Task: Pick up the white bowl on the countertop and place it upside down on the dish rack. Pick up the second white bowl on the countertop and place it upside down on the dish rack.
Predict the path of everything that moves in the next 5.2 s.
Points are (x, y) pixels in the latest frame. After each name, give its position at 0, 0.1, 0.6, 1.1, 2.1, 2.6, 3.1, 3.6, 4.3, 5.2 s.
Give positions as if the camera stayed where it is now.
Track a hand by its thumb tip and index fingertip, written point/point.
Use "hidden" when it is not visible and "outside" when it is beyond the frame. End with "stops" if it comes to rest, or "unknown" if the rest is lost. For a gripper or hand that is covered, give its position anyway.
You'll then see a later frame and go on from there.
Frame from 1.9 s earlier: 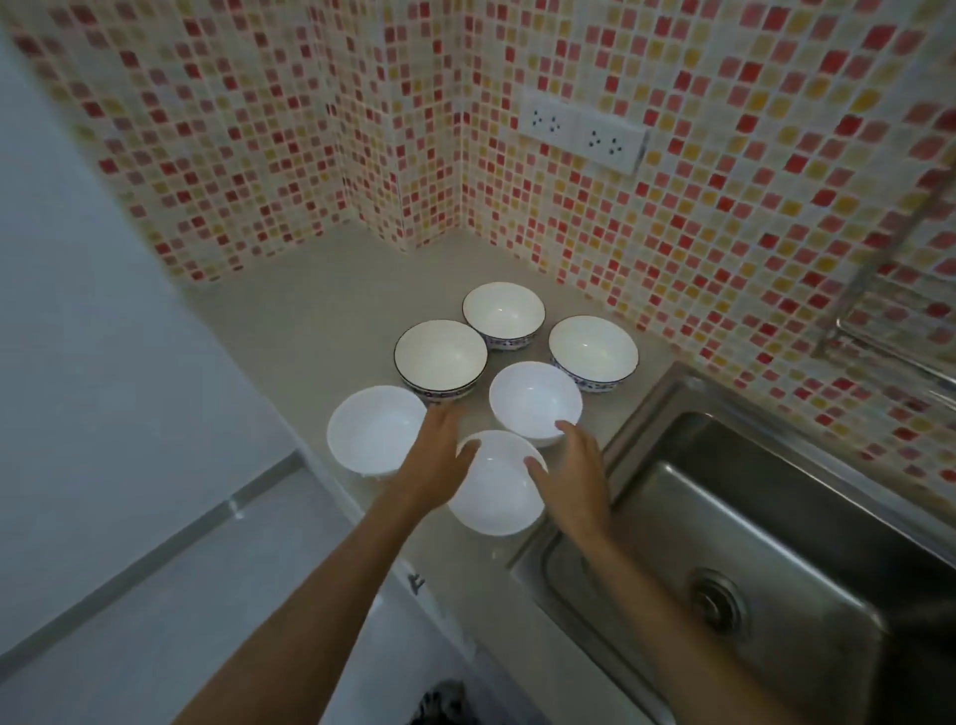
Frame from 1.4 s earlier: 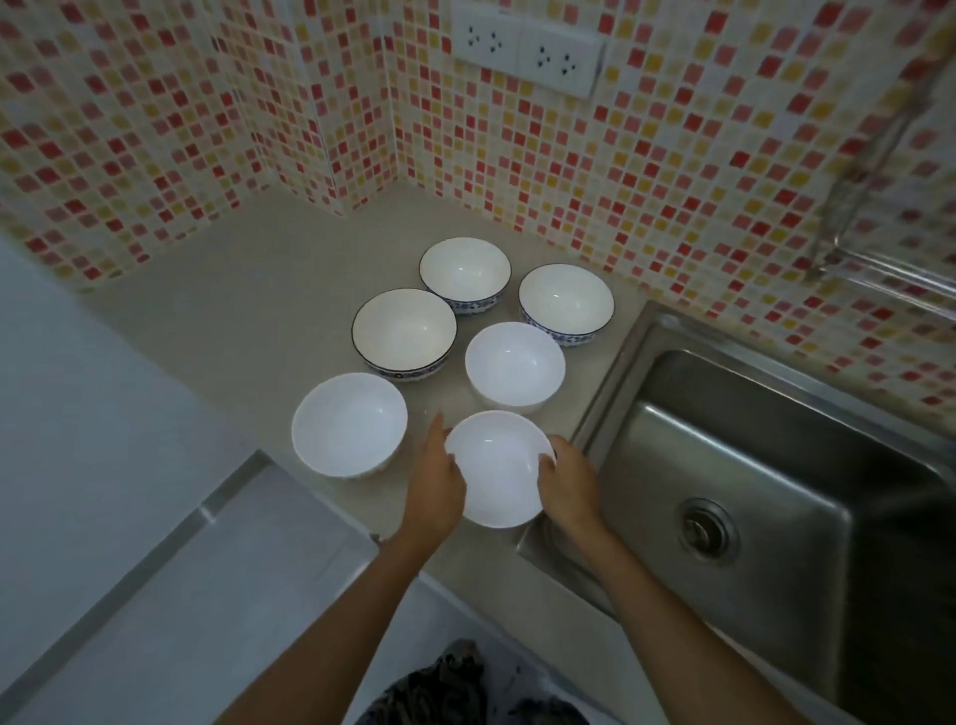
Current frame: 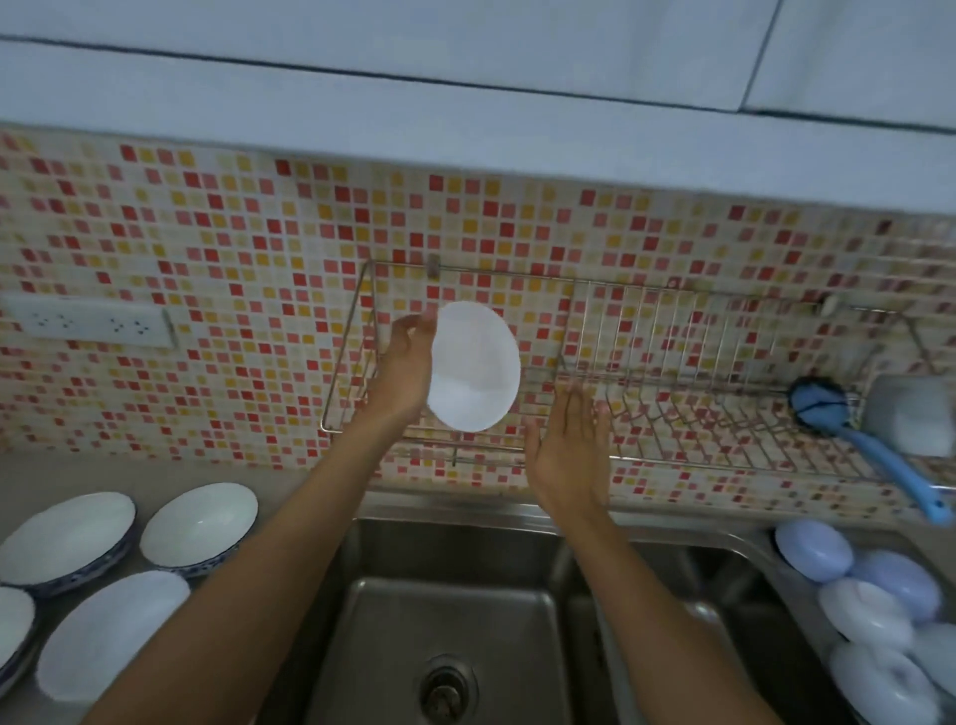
white bowl with colorful print: (474, 366) (482, 365) (486, 387) (494, 397) (522, 397) stops
white bowl with colorful print: (108, 634) (108, 634) (108, 634) (108, 634) (108, 634) (108, 634) (111, 636) (137, 638) (288, 442) (414, 386)
left hand: (429, 308)/(427, 308) (473, 321)/(452, 302) (496, 425)/(496, 361) (490, 401)/(488, 369) (491, 410)/(490, 376) (298, 553)/(288, 502) (38, 683)/(28, 664) (71, 680)/(77, 668) (193, 424)/(220, 409) (439, 422)/(423, 347)
right hand: (531, 417)/(566, 385) (531, 418)/(568, 387) (534, 416)/(570, 392) (532, 419)/(570, 395) (538, 442)/(561, 419) (349, 570)/(380, 519) (143, 638)/(200, 605) (174, 660)/(195, 643) (384, 444)/(371, 463) (476, 453)/(491, 429)

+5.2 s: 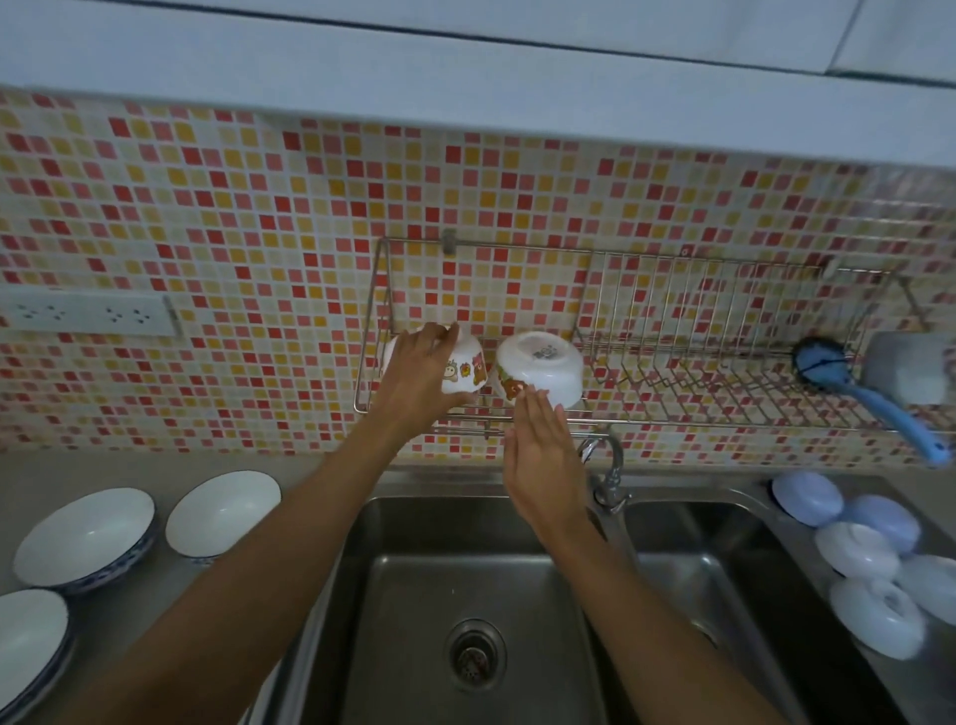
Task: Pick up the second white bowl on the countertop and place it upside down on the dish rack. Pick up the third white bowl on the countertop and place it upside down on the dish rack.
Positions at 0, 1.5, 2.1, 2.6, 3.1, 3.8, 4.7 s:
white bowl with colorful print: outside outside outside outside outside (188, 609) (423, 365)
left hand: (472, 397)/(451, 324) (457, 391)/(449, 358) (409, 465)/(399, 414) outside outside (85, 602)/(118, 601) (378, 331)/(359, 315)
right hand: (513, 425)/(522, 402) (504, 400)/(529, 380) (454, 455)/(481, 405) (75, 712)/(116, 657) outside (230, 611)/(229, 586) (507, 399)/(512, 370)

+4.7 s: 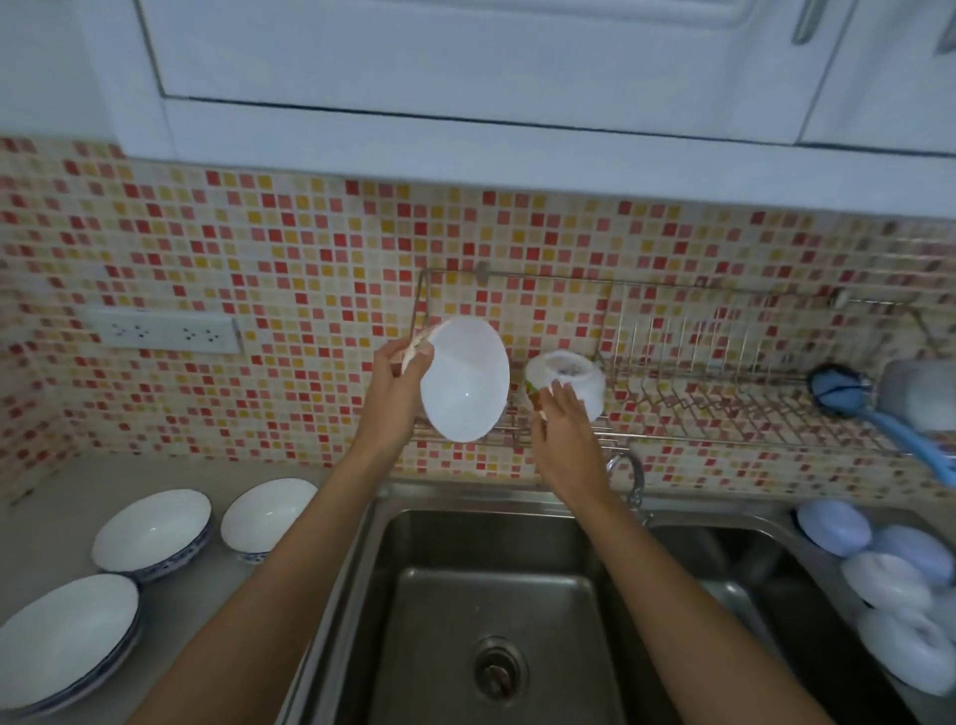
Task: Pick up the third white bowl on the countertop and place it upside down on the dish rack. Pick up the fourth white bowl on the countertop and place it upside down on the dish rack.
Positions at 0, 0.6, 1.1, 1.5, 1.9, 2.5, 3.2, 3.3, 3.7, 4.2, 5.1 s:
white bowl with colorful print: (462, 378) (482, 355) (470, 367) (468, 373) (458, 373) stops
white bowl with blue pattern: (267, 517) (267, 517) (267, 517) (267, 517) (267, 517) (267, 517) (274, 519) (278, 522) (305, 536) (410, 534) (545, 355)
left hand: (427, 346)/(409, 333) (510, 398)/(498, 332) (489, 402)/(480, 343) (491, 396)/(472, 351) (469, 428)/(459, 392) (301, 534)/(274, 518) (250, 541)/(248, 542) (246, 547)/(252, 544) (275, 535)/(266, 535) (353, 495)/(378, 520) (513, 308)/(505, 302)
right hand: (535, 411)/(539, 386) (525, 433)/(547, 401) (531, 434)/(548, 412) (529, 436)/(547, 408) (527, 442)/(543, 408) (358, 564)/(379, 511) (291, 539)/(322, 527) (297, 541)/(322, 529) (339, 552)/(348, 533) (439, 519)/(451, 495) (597, 404)/(630, 379)

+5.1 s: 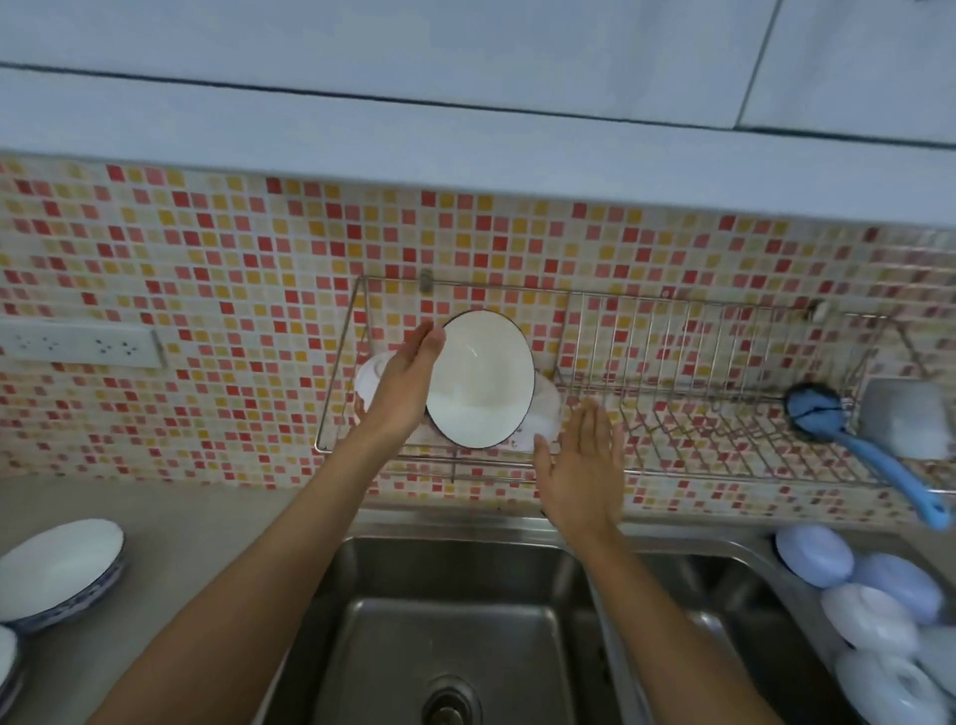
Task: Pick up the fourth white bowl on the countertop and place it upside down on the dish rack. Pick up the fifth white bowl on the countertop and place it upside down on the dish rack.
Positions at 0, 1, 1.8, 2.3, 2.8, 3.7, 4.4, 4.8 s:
white bowl with blue pattern: (480, 378) (506, 388) (514, 411) stops
white bowl with two blue bands: (9, 668) (9, 668) (9, 668) (9, 668) (9, 668) outside (53, 668) (224, 560)
left hand: (437, 325)/(436, 317) (527, 428)/(540, 375) (519, 456)/(520, 382) (465, 399)/(451, 361) (415, 444)/(405, 401) outside outside (103, 537)/(143, 537)
right hand: (541, 433)/(583, 403) (550, 441)/(581, 413) (549, 439)/(579, 413) (542, 444)/(549, 404) (506, 483)/(536, 441) outside/(9, 660) (61, 696)/(82, 662) (234, 590)/(266, 561)

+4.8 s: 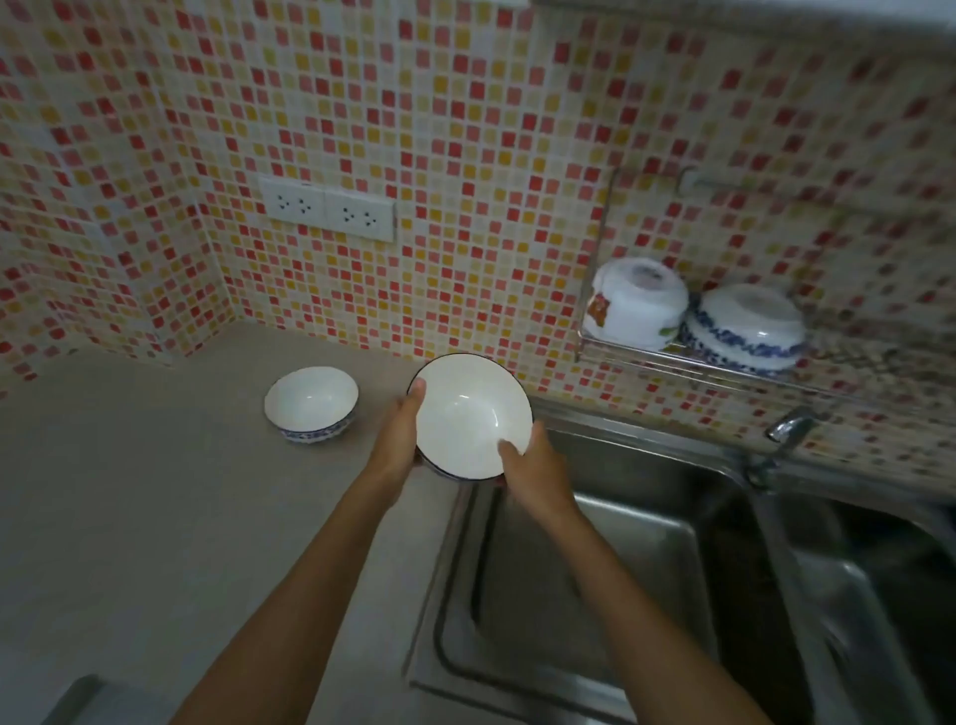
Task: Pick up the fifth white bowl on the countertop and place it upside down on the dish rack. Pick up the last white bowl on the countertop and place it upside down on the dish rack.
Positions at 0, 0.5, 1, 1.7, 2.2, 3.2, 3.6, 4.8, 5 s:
white bowl with two blue bands: (471, 417) (617, 347) (675, 287) (725, 214) (673, 267) (643, 300) (635, 298) stops
left hand: (419, 377)/(428, 385) (531, 310)/(540, 313) (598, 240)/(607, 249) (749, 202)/(713, 154) (711, 306)/(708, 255) (684, 332)/(686, 279) (678, 327)/(673, 279) (410, 406)/(396, 382) (317, 398)/(295, 382)
right hand: (506, 441)/(519, 425) (725, 356)/(698, 352) (737, 349)/(718, 344) (720, 362)/(712, 350) (717, 363)/(716, 349) (713, 365)/(714, 350) (685, 372)/(728, 336) (480, 440)/(498, 400) (402, 432)/(424, 405)

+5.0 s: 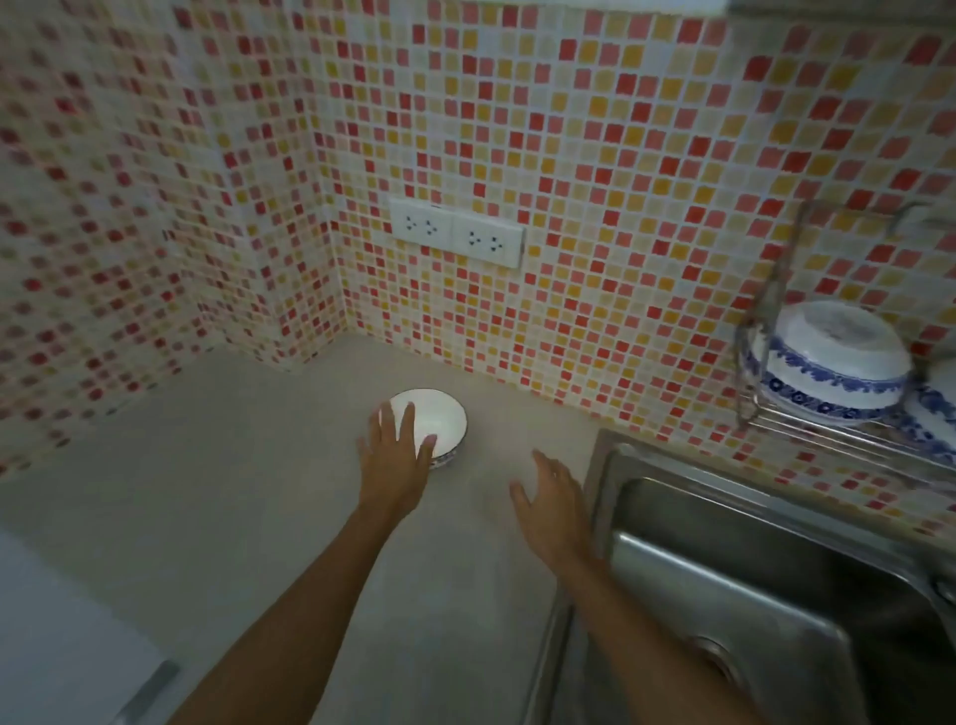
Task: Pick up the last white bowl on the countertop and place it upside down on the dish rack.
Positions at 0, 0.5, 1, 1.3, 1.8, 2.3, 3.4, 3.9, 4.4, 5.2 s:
white bowl with blue pattern: (427, 425) (420, 427) (446, 430) (536, 412) (833, 403) outside outside outside outside outside
left hand: (431, 433)/(408, 411) (385, 441)/(381, 433) (414, 440)/(409, 427) (493, 382)/(490, 388) (757, 358)/(775, 352) (932, 311)/(918, 317) outside outside outside outside
right hand: (514, 479)/(537, 451) (428, 442)/(447, 458) (465, 464)/(461, 467) (560, 458)/(550, 453) outside outside outside outside outside outside

